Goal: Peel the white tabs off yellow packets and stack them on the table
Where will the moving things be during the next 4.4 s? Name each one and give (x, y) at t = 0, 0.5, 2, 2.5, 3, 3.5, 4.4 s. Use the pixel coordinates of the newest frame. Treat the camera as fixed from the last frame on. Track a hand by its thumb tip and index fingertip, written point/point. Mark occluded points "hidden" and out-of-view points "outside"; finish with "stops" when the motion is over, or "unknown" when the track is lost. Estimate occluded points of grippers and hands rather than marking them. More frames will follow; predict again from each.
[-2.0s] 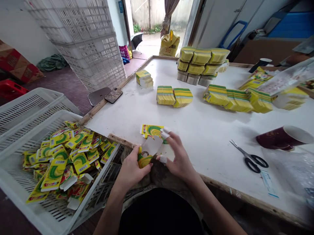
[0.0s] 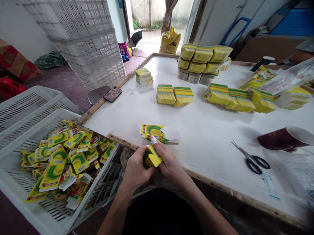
left hand: (152, 164)/(151, 148) (151, 163)/(148, 149) (152, 161)/(148, 149) (153, 160)/(148, 149) (153, 165)/(151, 150) (155, 162)/(149, 149) (154, 163)/(143, 144)
right hand: (156, 157)/(150, 139) (148, 177)/(145, 142) (154, 153)/(150, 140) (153, 152)/(149, 143) (151, 162)/(148, 142) (154, 160)/(154, 141) (155, 169)/(159, 155)

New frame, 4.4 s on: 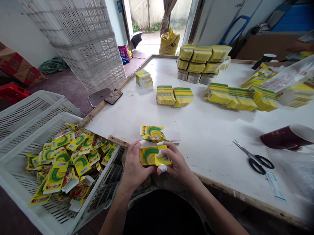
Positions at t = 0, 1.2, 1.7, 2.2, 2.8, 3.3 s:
yellow packet box: (154, 156) (150, 156) (147, 155) hidden hidden hidden
yellow packet box: (154, 132) (154, 132) (154, 132) (153, 131) (153, 132) (135, 153)
left hand: (154, 165)/(144, 145) (143, 149)/(139, 145) (136, 148)/(132, 145) (116, 147)/(109, 144) (140, 150)/(138, 148) (127, 146)/(137, 143)
right hand: (155, 170)/(159, 157) (154, 173)/(155, 153) (150, 165)/(155, 139) (166, 140)/(160, 130) (165, 139)/(161, 135) unknown

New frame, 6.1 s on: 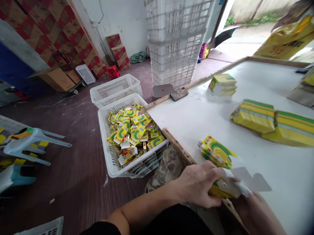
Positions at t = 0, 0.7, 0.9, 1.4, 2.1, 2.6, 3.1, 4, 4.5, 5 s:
yellow packet box: (223, 185) (235, 181) (238, 178) (257, 197) (235, 177) (211, 165) (160, 127) stops
yellow packet box: (217, 150) (217, 150) (217, 150) (217, 150) (217, 150) (217, 150) (219, 148) (210, 166) (214, 175) (214, 183)
left hand: (224, 202)/(227, 174) (210, 190)/(212, 168) (209, 187)/(212, 166) (214, 195)/(222, 176) (212, 180)/(210, 162) (187, 164)/(187, 149) (176, 155)/(171, 142) (202, 152)/(200, 150) (211, 189)/(207, 161) (209, 192)/(220, 175)
right hand: (231, 180)/(224, 179) (231, 180)/(218, 176) (230, 175)/(215, 170) (231, 174)/(213, 166) (218, 179)/(211, 163) (217, 175)/(228, 159) (230, 169)/(230, 156) (227, 180)/(221, 178) (234, 185)/(256, 166) unknown

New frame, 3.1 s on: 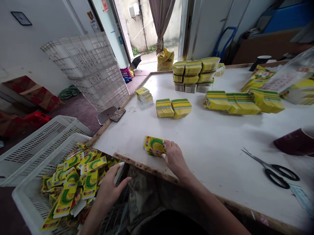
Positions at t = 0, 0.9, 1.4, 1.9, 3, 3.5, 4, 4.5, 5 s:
yellow packet box: (156, 144) (148, 166) (153, 171) (158, 176) (152, 170) (112, 165) hidden hidden hidden
pile of yellow packet boxes: (78, 183) (78, 183) (78, 183) (78, 183) (78, 183) (78, 183) (82, 181) (85, 181) (82, 182)
left hand: (128, 175)/(122, 165) (134, 162)/(139, 159) (158, 182)/(148, 162) (159, 186)/(156, 167) (154, 177)/(144, 160) (116, 171)/(108, 161) (103, 179)/(98, 173) (83, 162)/(78, 160) (94, 180)/(94, 175)
right hand: (167, 154)/(162, 146) (159, 168)/(157, 169) (160, 170)/(164, 147) unknown

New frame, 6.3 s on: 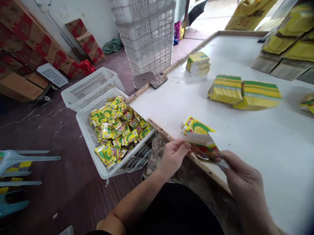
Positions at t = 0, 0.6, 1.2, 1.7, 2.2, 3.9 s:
yellow packet box: (204, 147) (208, 170) (192, 160) (194, 156) (184, 151) hidden
yellow packet box: (198, 127) (198, 127) (198, 127) (198, 127) (198, 127) (185, 142)
left hand: (186, 141)/(192, 140) (209, 183)/(205, 154) (190, 166)/(189, 145) (189, 166)/(193, 143) (179, 152)/(181, 137) unknown
right hand: (214, 158)/(208, 153) (206, 160)/(204, 145) (195, 164)/(186, 151) (198, 168)/(187, 158) (188, 151)/(185, 136) (188, 159)/(189, 144)

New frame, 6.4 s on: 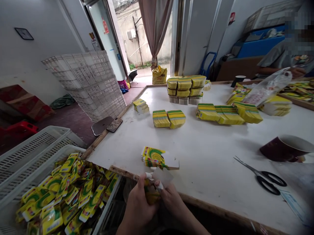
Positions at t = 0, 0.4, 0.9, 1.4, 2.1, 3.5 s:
yellow packet box: (154, 189) (152, 183) (148, 181) (93, 184) stops
yellow packet box: (155, 155) (155, 155) (155, 155) (154, 155) (128, 183) (153, 181)
left hand: (155, 193)/(150, 176) (150, 191)/(145, 175) (149, 190)/(144, 170) (117, 180)/(106, 170) (117, 176)/(129, 170) (157, 190)/(145, 171)
right hand: (153, 182)/(146, 171) (155, 183)/(148, 169) (152, 192)/(147, 179) (168, 164)/(160, 154) (137, 210)/(139, 184) (164, 177)/(150, 178)

